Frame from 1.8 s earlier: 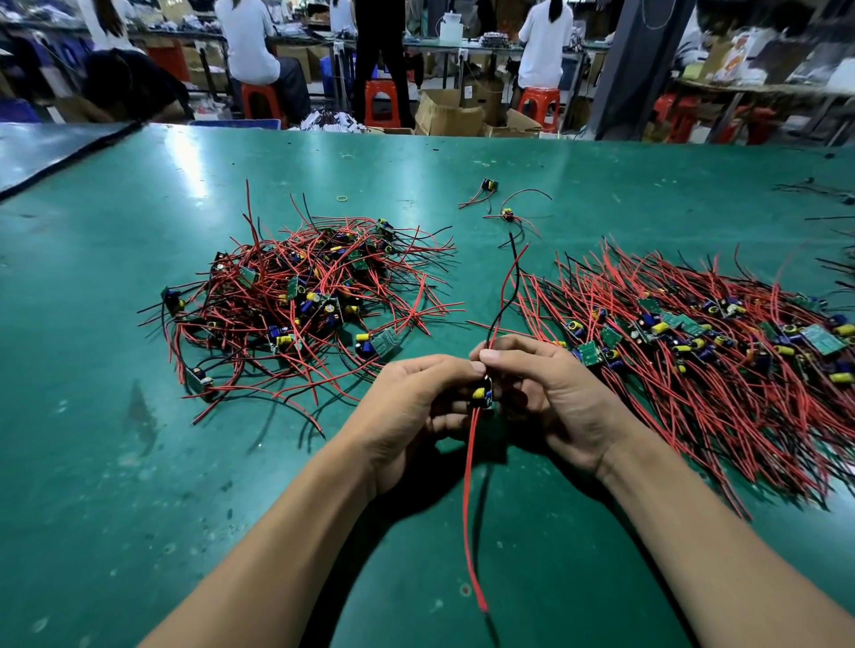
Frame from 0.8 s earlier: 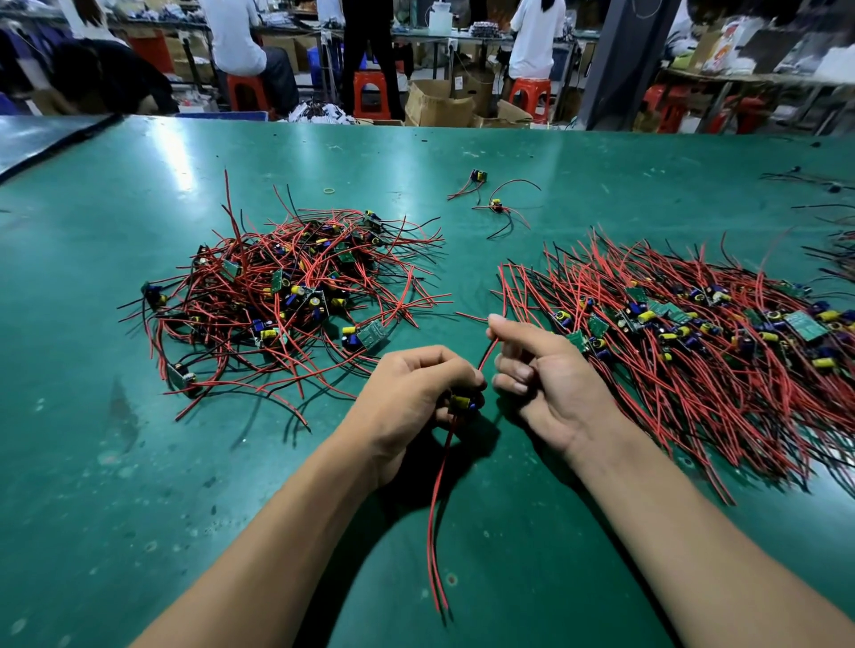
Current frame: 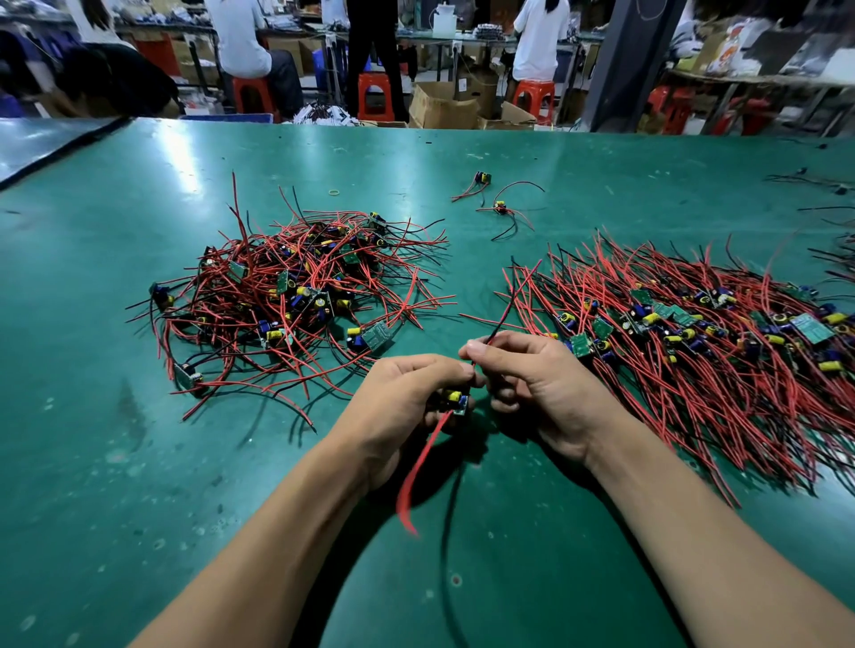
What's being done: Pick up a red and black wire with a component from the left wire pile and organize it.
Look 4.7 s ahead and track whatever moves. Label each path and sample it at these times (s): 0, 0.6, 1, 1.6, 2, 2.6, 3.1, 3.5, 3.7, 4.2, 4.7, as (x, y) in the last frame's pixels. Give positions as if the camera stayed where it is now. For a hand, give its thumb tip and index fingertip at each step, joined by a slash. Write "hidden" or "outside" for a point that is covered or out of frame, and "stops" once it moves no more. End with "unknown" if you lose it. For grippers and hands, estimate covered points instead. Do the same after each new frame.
circuit board with red and black wires: (454, 399) (470, 427) (461, 422) (451, 416) (455, 405) (446, 402) (445, 399) (449, 407) (448, 406) (457, 401) (463, 375)
left hand: (471, 376)/(484, 385) (491, 397)/(502, 414) (483, 393)/(491, 410) (469, 389)/(480, 404) (470, 373)/(479, 384) (467, 369)/(474, 389) (468, 373)/(471, 392) (471, 379)/(476, 397) (470, 377)/(475, 395) (467, 369)/(474, 383) (431, 323)/(467, 352)
right hand: (468, 351)/(462, 355) (525, 305)/(530, 320) (538, 296)/(542, 322) (538, 302)/(546, 328) (523, 291)/(494, 325) (513, 309)/(502, 298) (529, 300)/(545, 307) (533, 302)/(539, 325) (545, 295)/(543, 315) (533, 294)/(520, 311) (510, 312)/(500, 323)

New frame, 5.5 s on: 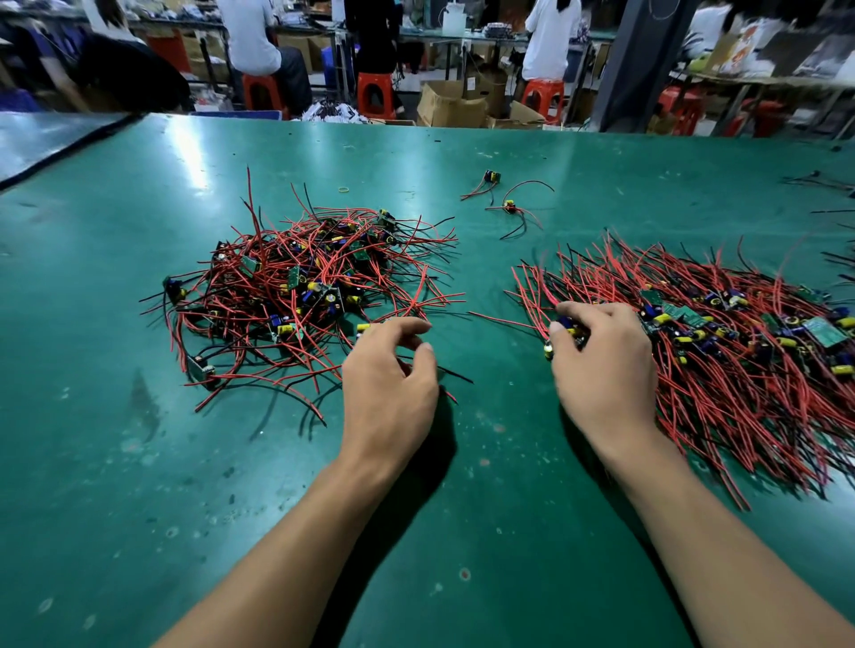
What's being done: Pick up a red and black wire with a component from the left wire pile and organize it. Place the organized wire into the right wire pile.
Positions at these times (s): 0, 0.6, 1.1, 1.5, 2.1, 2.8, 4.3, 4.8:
circuit board with red and black wires: (403, 338) (415, 345) (417, 353) (412, 327) (475, 354) (488, 383) (461, 412) (463, 415)
left hand: (424, 343)/(429, 323) (397, 349)/(390, 322) (437, 343)/(421, 331) (424, 323)/(407, 322) (465, 337)/(481, 351) (493, 357)/(498, 371) (489, 390)/(498, 406) (489, 394)/(498, 407)
right hand: (558, 322)/(562, 302) (486, 361)/(486, 351) (475, 368)/(474, 361) (488, 359)/(490, 345) (497, 339)/(482, 332) (478, 343)/(472, 345) (538, 296)/(534, 312) (557, 286)/(563, 311)

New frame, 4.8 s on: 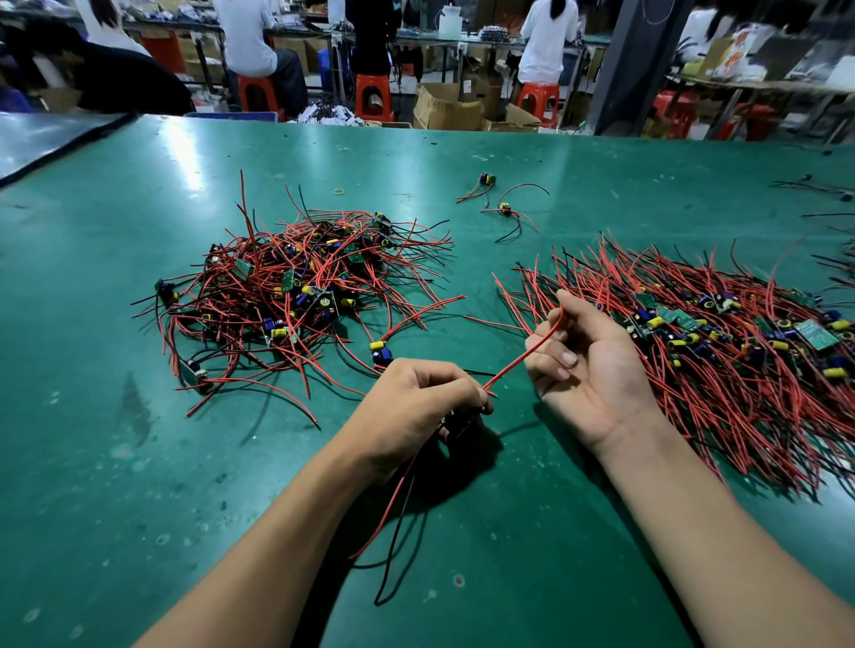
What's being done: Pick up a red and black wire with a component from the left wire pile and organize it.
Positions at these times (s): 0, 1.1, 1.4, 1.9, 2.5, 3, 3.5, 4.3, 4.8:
circuit board with red and black wires: (458, 421) (448, 353) (438, 333) (463, 316) (490, 386) (478, 404) (468, 415) (464, 422) (461, 430)
left hand: (484, 399)/(493, 413) (434, 333)/(447, 329) (429, 320)/(451, 317) (451, 352)/(452, 320) (489, 396)/(488, 371) (482, 375)/(493, 385) (479, 392)/(488, 401) (482, 395)/(489, 404) (480, 401)/(491, 412)
right hand: (553, 291)/(558, 316) (458, 374)/(468, 359) (437, 374)/(452, 366) (487, 319)/(483, 336) (479, 350)/(467, 343) (468, 350)/(441, 350) (469, 361)/(452, 365) (498, 332)/(483, 329) (512, 319)/(513, 323)

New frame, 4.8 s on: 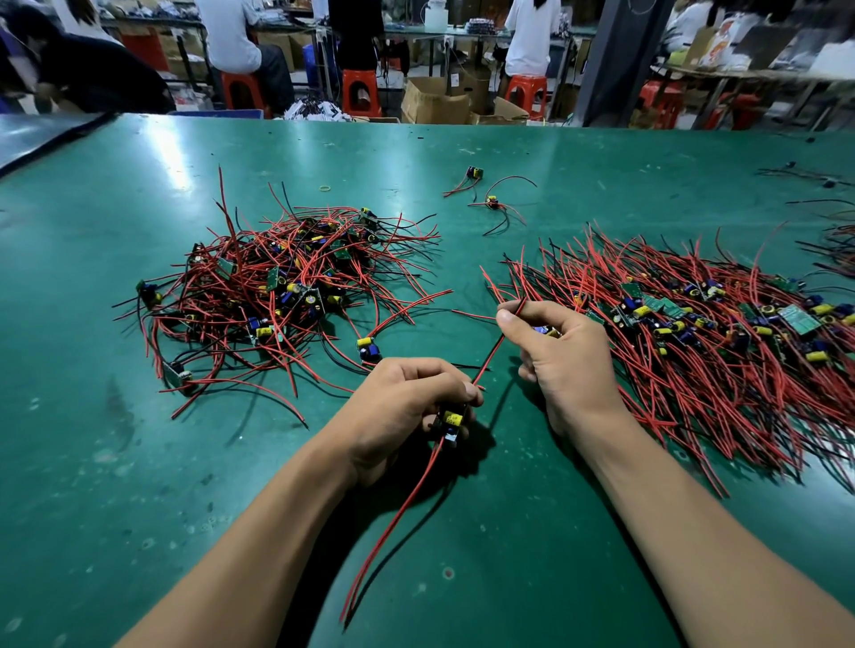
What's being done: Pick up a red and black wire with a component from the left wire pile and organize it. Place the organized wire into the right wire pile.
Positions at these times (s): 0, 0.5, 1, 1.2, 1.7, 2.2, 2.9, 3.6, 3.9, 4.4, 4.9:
circuit board with red and black wires: (450, 424) (440, 423) (444, 421) (448, 416) (464, 390) (462, 358) (508, 336) (554, 313) stops
circuit board with red and black wires: (367, 349) (367, 349) (367, 349) (367, 349) (367, 349) (367, 349) (372, 350) (381, 338) (403, 326) (424, 342) (451, 357)
left hand: (468, 394)/(478, 404) (461, 397)/(466, 405) (464, 394)/(473, 404) (466, 385)/(474, 394) (417, 317)/(468, 356) (399, 306)/(438, 313) (395, 349)/(379, 313) (402, 336)/(392, 312) (407, 334)/(394, 308) (420, 342)/(427, 317) (453, 369)/(451, 341)
right hand: (499, 311)/(500, 315) (503, 312)/(527, 312) (514, 304)/(535, 318) (522, 292)/(533, 296) (527, 286)/(528, 294) (445, 370)/(446, 334) (483, 334)/(488, 324) (492, 343)/(506, 350) (491, 333)/(494, 336) (458, 331)/(446, 346) (462, 329)/(458, 344)

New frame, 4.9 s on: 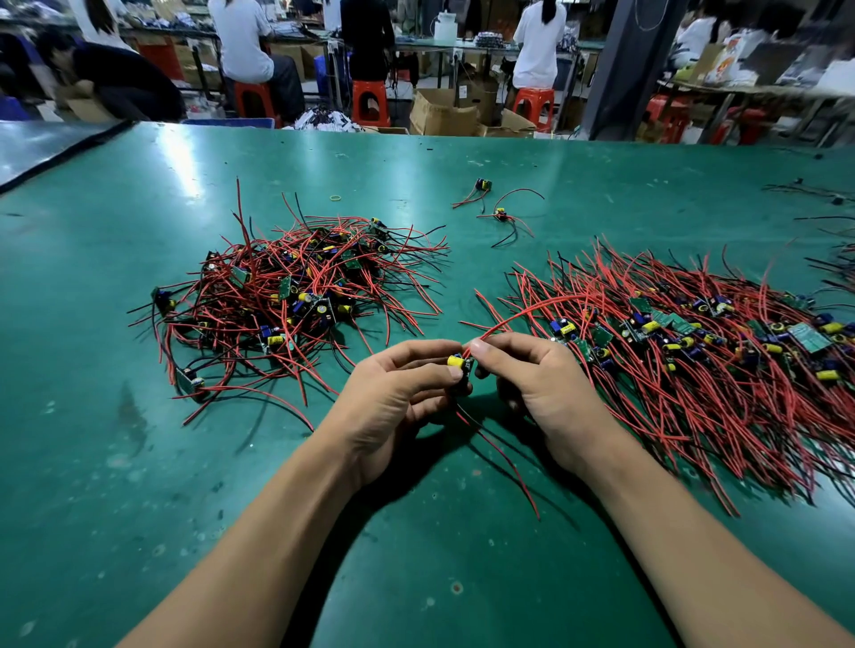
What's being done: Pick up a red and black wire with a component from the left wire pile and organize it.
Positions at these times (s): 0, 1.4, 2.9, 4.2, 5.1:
circuit board with red and black wires: (461, 370) (466, 419) (451, 411) (437, 352) (472, 377)
left hand: (463, 382)/(461, 353) (492, 403)/(486, 411) (472, 388)/(471, 401) (428, 326)/(439, 335) (476, 356)/(487, 361)
right hand: (472, 342)/(468, 357) (498, 328)/(501, 354) (468, 352)/(461, 356) (440, 383)/(440, 353) (488, 353)/(476, 347)

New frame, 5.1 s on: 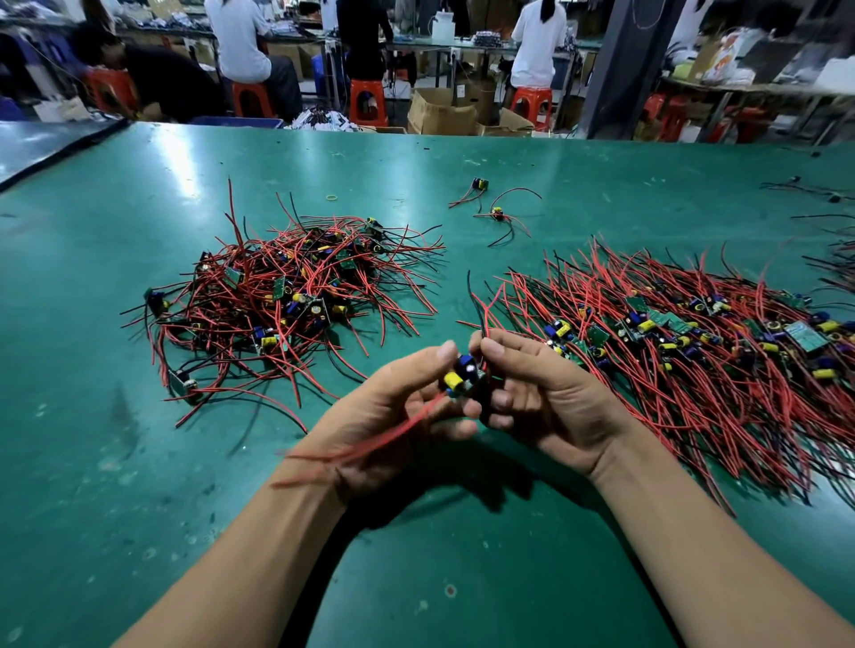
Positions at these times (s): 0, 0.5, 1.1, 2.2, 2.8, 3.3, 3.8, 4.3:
circuit board with red and black wires: (465, 378) (470, 399) (462, 411) (469, 432) (468, 437) (460, 414) (466, 446) (469, 403)
left hand: (470, 357)/(481, 361) (482, 381)/(488, 383) (469, 383)/(478, 394) (491, 411)/(495, 421) (488, 418)/(494, 429) (467, 388)/(477, 397) (491, 426)/(492, 438) (464, 356)/(483, 385)
right hand: (481, 353)/(470, 348) (466, 359)/(466, 355) (460, 360)/(448, 364) (539, 300)/(529, 317) (553, 291)/(546, 320) (457, 360)/(447, 373) (511, 316)/(500, 339) (534, 289)/(500, 324)

